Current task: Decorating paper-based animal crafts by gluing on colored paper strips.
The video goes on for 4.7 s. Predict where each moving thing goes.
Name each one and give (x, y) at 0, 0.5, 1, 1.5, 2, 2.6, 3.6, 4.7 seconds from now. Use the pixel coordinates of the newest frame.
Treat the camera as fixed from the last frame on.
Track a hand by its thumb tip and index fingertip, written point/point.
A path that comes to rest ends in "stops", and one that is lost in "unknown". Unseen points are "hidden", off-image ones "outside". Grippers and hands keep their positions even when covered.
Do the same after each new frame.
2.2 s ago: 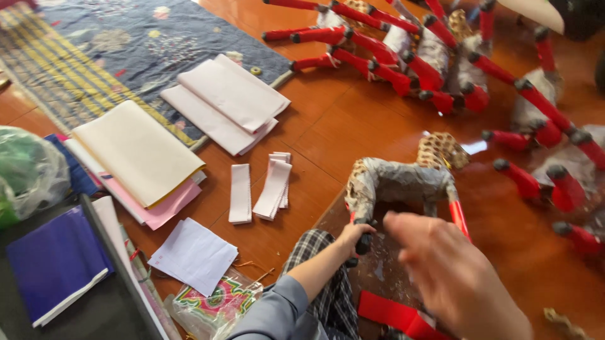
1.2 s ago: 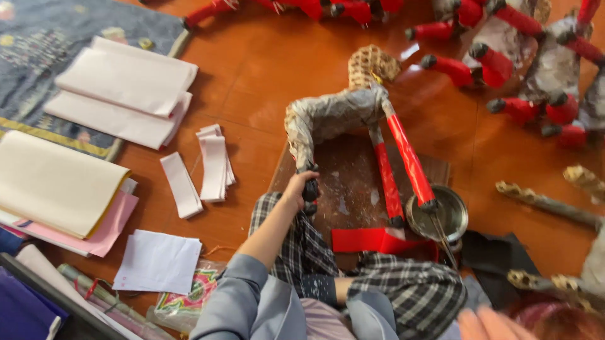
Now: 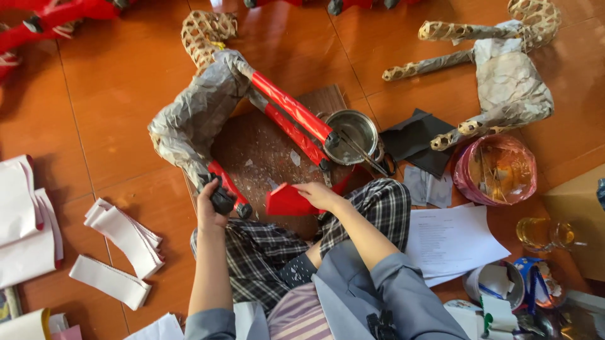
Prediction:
woven bamboo horse with red paper legs: (206, 104) (209, 102) (204, 106) (199, 115) (195, 119) (199, 114) stops
long red paper strip: (291, 200) (304, 180) (304, 181) (279, 184) (259, 188) (268, 173) (271, 172) (280, 174)
left hand: (215, 180)/(218, 181) (214, 182)/(217, 183) (219, 182)/(224, 186) (214, 184)/(224, 181) (190, 199)/(217, 190) (216, 197)/(219, 197) (231, 185)/(226, 180) (233, 200)/(233, 186)
right hand: (299, 191)/(293, 184) (336, 143)/(342, 129) (322, 144)/(324, 143) (229, 194)/(212, 189) (228, 206)/(211, 203) (250, 186)/(243, 196) (241, 178)/(244, 174) (219, 191)/(224, 195)

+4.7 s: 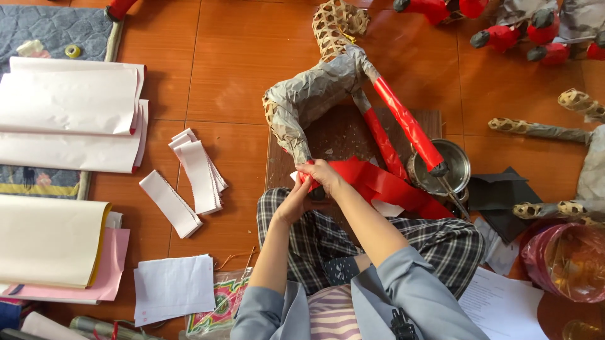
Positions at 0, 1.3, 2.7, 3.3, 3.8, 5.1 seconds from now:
long red paper strip: (350, 173) (298, 147) (227, 145) (315, 158) (324, 162) (315, 145)
left hand: (309, 179)/(309, 166) (310, 168)/(303, 161) (270, 131)/(263, 127) (304, 165)/(306, 161) (307, 165)/(293, 160) (305, 160)/(299, 150)
right hand: (296, 165)/(296, 171) (318, 161)/(315, 161) (286, 178)/(299, 147) (322, 159)/(319, 155) (297, 163)/(303, 164) (322, 137)/(328, 132)

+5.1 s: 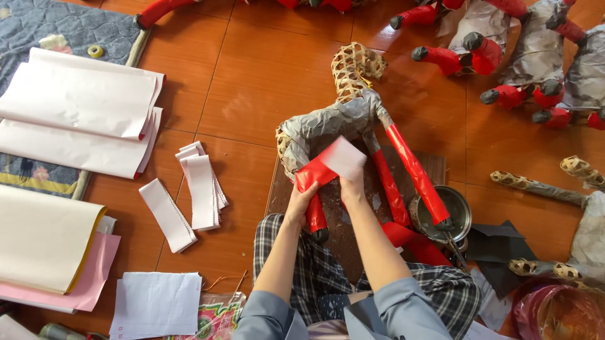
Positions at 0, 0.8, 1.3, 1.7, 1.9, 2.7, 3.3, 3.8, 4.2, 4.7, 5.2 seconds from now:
woven bamboo horse with red paper legs: (331, 123) (333, 125) (334, 133) (339, 130) (341, 131) (359, 129) (300, 148) (300, 166) (293, 168) (277, 159) (276, 151)
long red paper strip: (326, 168) (311, 195) (314, 209) (314, 204) (316, 206) (339, 184) (372, 286) (343, 256) (339, 261) (328, 254) (315, 246)
left hand: (317, 182)/(310, 171) (316, 187)/(319, 188) (282, 160)/(275, 151) (291, 153)/(278, 138) (285, 153)/(274, 134) (313, 201)/(317, 192) (293, 259)/(267, 224) (290, 254)/(271, 225) (281, 245)/(253, 208) (273, 207)/(221, 176) (264, 196)/(219, 159)
right hand: (334, 161)/(340, 156) (297, 161)/(302, 171) (305, 168)/(298, 171) (307, 186)/(301, 186) (308, 187)/(302, 185) (329, 179)/(321, 167) (346, 271)/(337, 215) (330, 246)/(326, 209) (329, 250)/(328, 211) (311, 240)/(323, 200) (302, 237)/(314, 202)

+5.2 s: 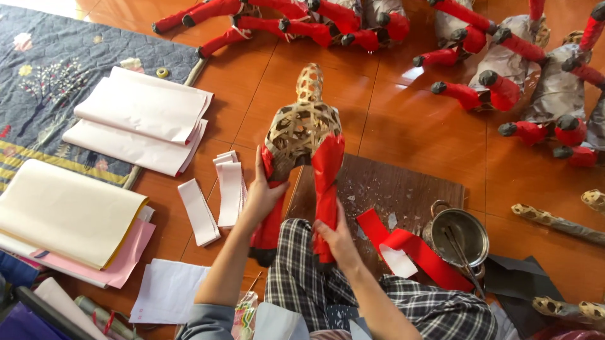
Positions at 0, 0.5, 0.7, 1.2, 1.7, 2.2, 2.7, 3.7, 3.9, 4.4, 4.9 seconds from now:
long red paper strip: (326, 212) (344, 207) (352, 225) stops
flat red paper strip with white back: (374, 229) (374, 229) (374, 229) (378, 241) (374, 249) (427, 264) (421, 277) (362, 292) (403, 272) (386, 258) (363, 231)
curled red paper strip with white back: (423, 257) (423, 257) (423, 257) (431, 275) (386, 251) (442, 267) (442, 283) (442, 312) (402, 297) (404, 259) (387, 238)
thin glue brush: (463, 259) (463, 259) (463, 259) (463, 259) (463, 259) (463, 259) (463, 259) (463, 259) (463, 259) (463, 259) (473, 286)
left hand: (288, 185)/(255, 149) (267, 209)/(266, 201) (301, 253)/(303, 250) (344, 280)/(345, 276) (357, 247)/(357, 244) (414, 264)/(412, 256) (440, 269)/(463, 245) (380, 276)/(378, 274) (398, 275)/(402, 263) (377, 297)/(388, 297) (353, 271)/(362, 277)
right hand: (316, 220)/(330, 197) (353, 225)/(344, 216) (350, 266)/(348, 269) (381, 261)/(394, 248) (366, 291)/(364, 271) (455, 292)/(453, 268) (450, 280)/(444, 262) (440, 271)/(433, 269) (421, 254)/(408, 257) (401, 241)/(387, 235) (438, 260)/(442, 254)

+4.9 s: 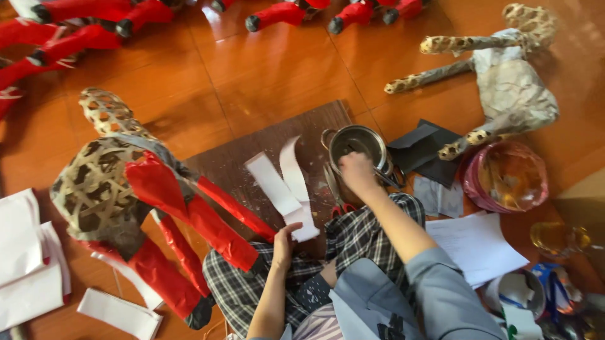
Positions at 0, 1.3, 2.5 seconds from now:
flat red paper strip with white back: (276, 187) (288, 188) (292, 192)
curled red paper strip with white back: (296, 179) (308, 175) (312, 176)
thin glue brush: (373, 170) (307, 197) (379, 163)
left hand: (289, 226)/(301, 224) (303, 228)/(299, 220) (307, 236)/(302, 226)
right hand: (340, 168)/(341, 161) (324, 205)/(317, 197) (315, 178)/(313, 175)

